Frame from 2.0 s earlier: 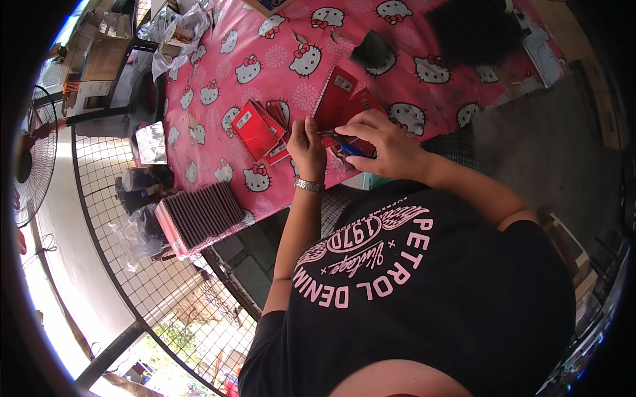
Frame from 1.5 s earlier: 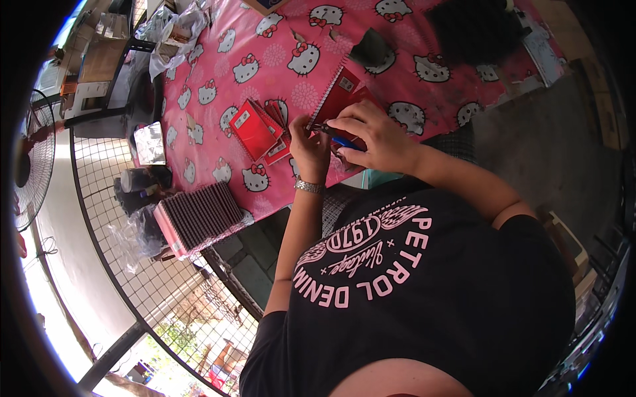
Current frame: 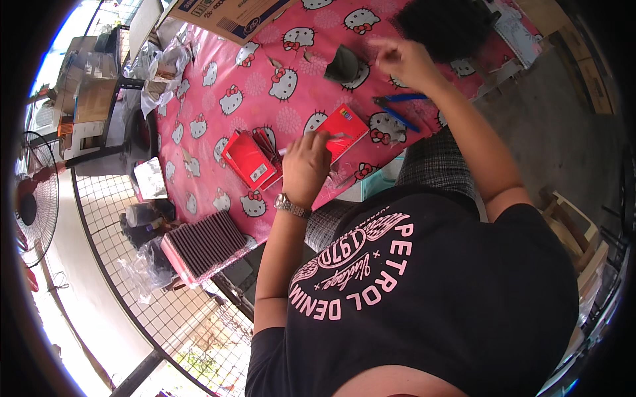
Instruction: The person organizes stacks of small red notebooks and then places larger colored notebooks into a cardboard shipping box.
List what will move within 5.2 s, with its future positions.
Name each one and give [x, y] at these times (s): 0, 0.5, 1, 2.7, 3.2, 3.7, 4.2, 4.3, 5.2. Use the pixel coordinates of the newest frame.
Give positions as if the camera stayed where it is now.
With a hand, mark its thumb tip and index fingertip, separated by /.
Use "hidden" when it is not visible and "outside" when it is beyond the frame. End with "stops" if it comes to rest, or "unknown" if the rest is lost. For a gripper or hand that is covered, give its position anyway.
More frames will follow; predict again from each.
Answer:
blue-handled cutting pliers: [396, 107] [396, 107] [396, 107] [396, 107] [396, 107] [396, 107] [396, 107] [379, 116] [334, 153]
dark green curved rubber pad: [343, 65] [343, 65] [343, 65] [344, 131] [315, 128] [309, 136] [349, 73] stops
small red notebook: [314, 144] [316, 142] [314, 138] [325, 143] [326, 140] stops
black spiral binding coil: hidden hidden [337, 130] hidden [327, 138] [330, 139] [325, 125] [329, 130] [323, 121]
left hand: [324, 150]/[326, 137] [334, 140]/[327, 132] [331, 136]/[327, 128] [338, 148]/[324, 135] [312, 148]/[303, 139] [314, 147]/[303, 138] [306, 145]/[302, 141] [312, 143]/[303, 136] [310, 146]/[302, 146]
right hand: [382, 65]/[370, 49] [363, 121]/[347, 118] [360, 128]/[343, 125] [358, 138]/[333, 134] [332, 139]/[311, 131] [324, 135]/[306, 132] [376, 99]/[378, 69] [395, 117]/[397, 88] [368, 150]/[363, 114]

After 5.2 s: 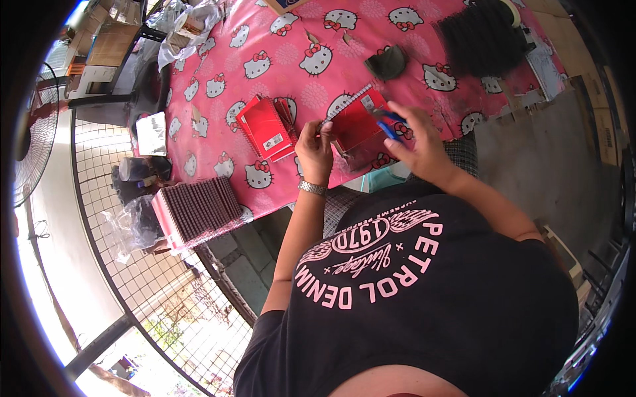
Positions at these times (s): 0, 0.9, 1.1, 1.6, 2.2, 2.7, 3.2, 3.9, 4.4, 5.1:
blue-handled cutting pliers: [388, 123] [353, 145] [384, 125] [450, 92] stops
dark green curved rubber pad: [386, 64] [386, 64] [386, 64] [386, 64] [386, 64] [386, 64] [386, 64] [386, 64] [381, 119] [369, 101]
small red notebook: [356, 119] [355, 110] [314, 104] [277, 115] stops
small red notebook: [380, 117] [380, 117] [380, 117] [380, 117] [359, 116] [366, 112] [361, 112] [368, 115] [366, 118] [373, 112]
black spiral binding coil: [349, 103] [343, 105] [296, 98] hidden hidden hidden hidden hidden hidden hidden
black spiral binding coil: hidden hidden hidden hidden hidden [370, 115] [370, 112] [361, 120] [355, 126] [354, 118]
left hand: [331, 125]/[322, 124] [322, 131]/[319, 125] [290, 129]/[287, 126] [357, 131]/[351, 117] [349, 124]/[347, 114] [357, 120]/[349, 111] [364, 119]/[363, 110] [367, 127]/[363, 116] [358, 132]/[349, 120] [339, 124]/[333, 114]
right hand: [393, 139]/[396, 103] [353, 153]/[341, 136] [376, 133]/[370, 114] [442, 39]/[445, 38] [401, 77]/[391, 68] [383, 112]/[376, 105] [384, 115]/[375, 106] [374, 112]/[371, 94] [384, 118]/[366, 111] [366, 113]/[353, 104]

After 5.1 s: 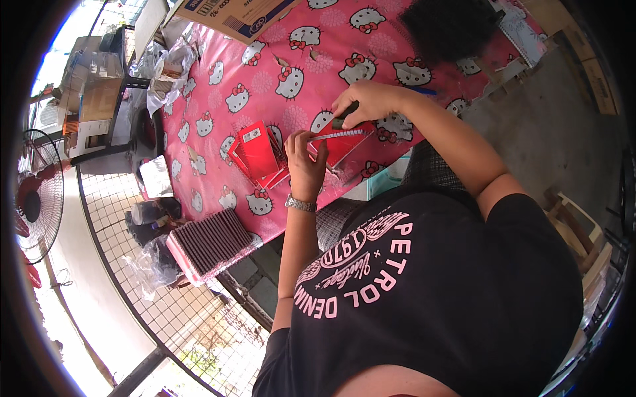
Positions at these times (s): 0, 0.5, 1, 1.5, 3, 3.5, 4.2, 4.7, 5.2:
blue-handled cutting pliers: [420, 90] [420, 90] [420, 90] [420, 90] [317, 169] [353, 139] [410, 107] stops
dark green curved rubber pad: [344, 116] [328, 125] [322, 127] [356, 67] stops
small red notebook: [333, 137] [335, 138] [338, 134] [333, 131] [336, 128] [295, 133] [257, 159] stops
small red notebook: [344, 145] [344, 145] [344, 145] [344, 145] [344, 145] [344, 145] [346, 128] [325, 137] [324, 138]
black spiral binding coil: [335, 135] [337, 136] [338, 133] [333, 129] [325, 122] [295, 130] hidden hidden hidden
left hand: [323, 143]/[314, 135] [322, 145]/[314, 137] [319, 142]/[295, 128] [314, 141]/[303, 136] [309, 147]/[306, 142] [277, 148]/[273, 138] [354, 150]/[354, 138] [333, 138]/[331, 125] [337, 136]/[332, 121]
right hand: [344, 128]/[331, 121] [333, 128]/[316, 126] [324, 128]/[312, 126] [358, 78]/[353, 47] [343, 173]/[326, 145] [364, 152]/[353, 121] [407, 31]/[408, 26] [390, 79]/[377, 71] [363, 141]/[361, 120]

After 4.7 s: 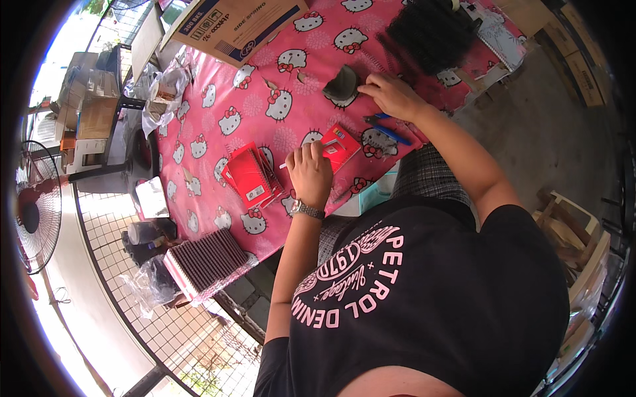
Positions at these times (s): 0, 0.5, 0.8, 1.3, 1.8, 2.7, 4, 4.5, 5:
dark green curved rubber pad: [341, 84] [341, 84] [341, 84] [341, 84] [341, 84] [320, 95] [296, 145] [290, 164] [315, 96]
small red notebook: [310, 154] [310, 155] [308, 157] [307, 158] [312, 159] [306, 166] [314, 160] [318, 160] [316, 149]
black spiral binding coil: hidden hidden [351, 151] [330, 146] [326, 149] [320, 159] [315, 160] [320, 158] [306, 143]
left hand: [321, 155]/[319, 143] [324, 153]/[320, 139] [327, 151]/[322, 141] [327, 154]/[325, 144] [327, 153]/[321, 141] [319, 163]/[310, 155] [302, 172]/[289, 162] [301, 170]/[287, 164] [290, 168]/[290, 167]
right hand: [373, 96]/[360, 88] [349, 157]/[347, 136] [337, 157]/[337, 134] [338, 141]/[332, 138] [332, 149]/[330, 138] [325, 101]/[312, 89] [299, 163]/[293, 158] [297, 168]/[293, 159] [382, 135]/[379, 108]

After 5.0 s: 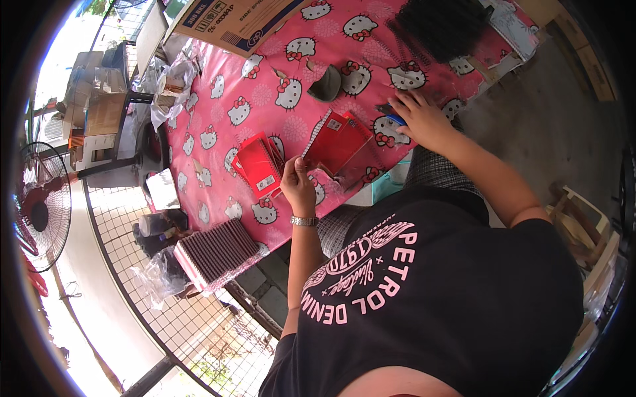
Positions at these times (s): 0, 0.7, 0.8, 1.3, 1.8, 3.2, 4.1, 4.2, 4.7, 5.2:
blue-handled cutting pliers: [393, 115] [326, 172] [330, 173] [388, 90] [403, 82] stops
dark green curved rubber pad: [325, 83] [325, 83] [325, 83] [325, 83] [325, 83] [325, 83] [353, 131] [353, 128] [348, 133] [331, 119]
small red notebook: [327, 139] [328, 135] [327, 135] [252, 166] stops
small red notebook: [350, 140] [350, 140] [350, 140] [350, 140] [343, 140] [324, 133] [335, 137] [343, 135] [336, 134] [337, 131]
black spiral binding coil: hidden hidden hidden hidden hidden [340, 127] [344, 140] [344, 141] [341, 139] [337, 138]
left hand: [301, 158]/[302, 156] [305, 163]/[302, 155] [304, 163]/[301, 156] [247, 189]/[240, 193] [352, 156]/[348, 146] [335, 133]/[330, 123] [341, 146]/[328, 137] [346, 149]/[334, 139] [331, 148]/[323, 137] [325, 147]/[314, 136]
right hand: [395, 125]/[391, 96] [333, 183]/[322, 159] [329, 185]/[321, 165] [372, 113]/[373, 89] [381, 116]/[379, 96] [350, 129]/[341, 120] [356, 132]/[340, 130] [360, 133]/[344, 134] [351, 135]/[336, 131] [338, 133]/[323, 130]

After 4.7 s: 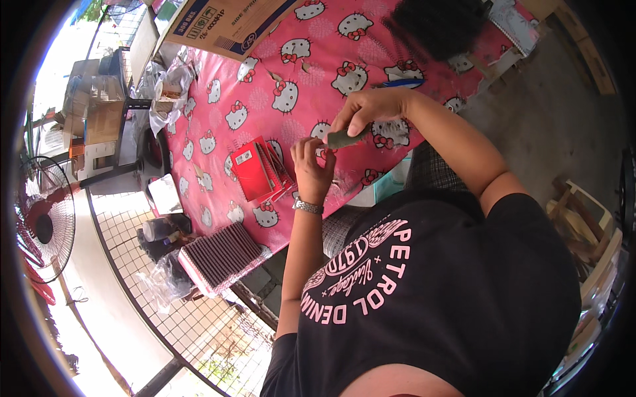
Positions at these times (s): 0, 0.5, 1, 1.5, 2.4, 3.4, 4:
blue-handled cutting pliers: [397, 84] [397, 84] [397, 84] [397, 84] [378, 110] [338, 137] [378, 98]
dark green curved rubber pad: [346, 137] [329, 123] [322, 97] [332, 75] stops
small red notebook: [331, 146] [335, 142] [333, 142] [313, 153] [324, 130] [273, 146] [253, 159]
black spiral binding coil: [339, 142] [336, 140] [333, 139] [311, 150] [318, 123] [276, 141] hidden
left hand: [330, 150]/[321, 140] [324, 149]/[313, 139] [321, 147]/[308, 141] [319, 150]/[307, 144] [309, 150]/[303, 146] [259, 159]/[257, 152] [245, 157]/[238, 165]
right hand: [349, 138]/[335, 134] [336, 136]/[321, 133] [329, 109]/[317, 101] [328, 158]/[330, 143] [380, 116]/[370, 96] [341, 143]/[334, 130] [262, 167]/[273, 141]

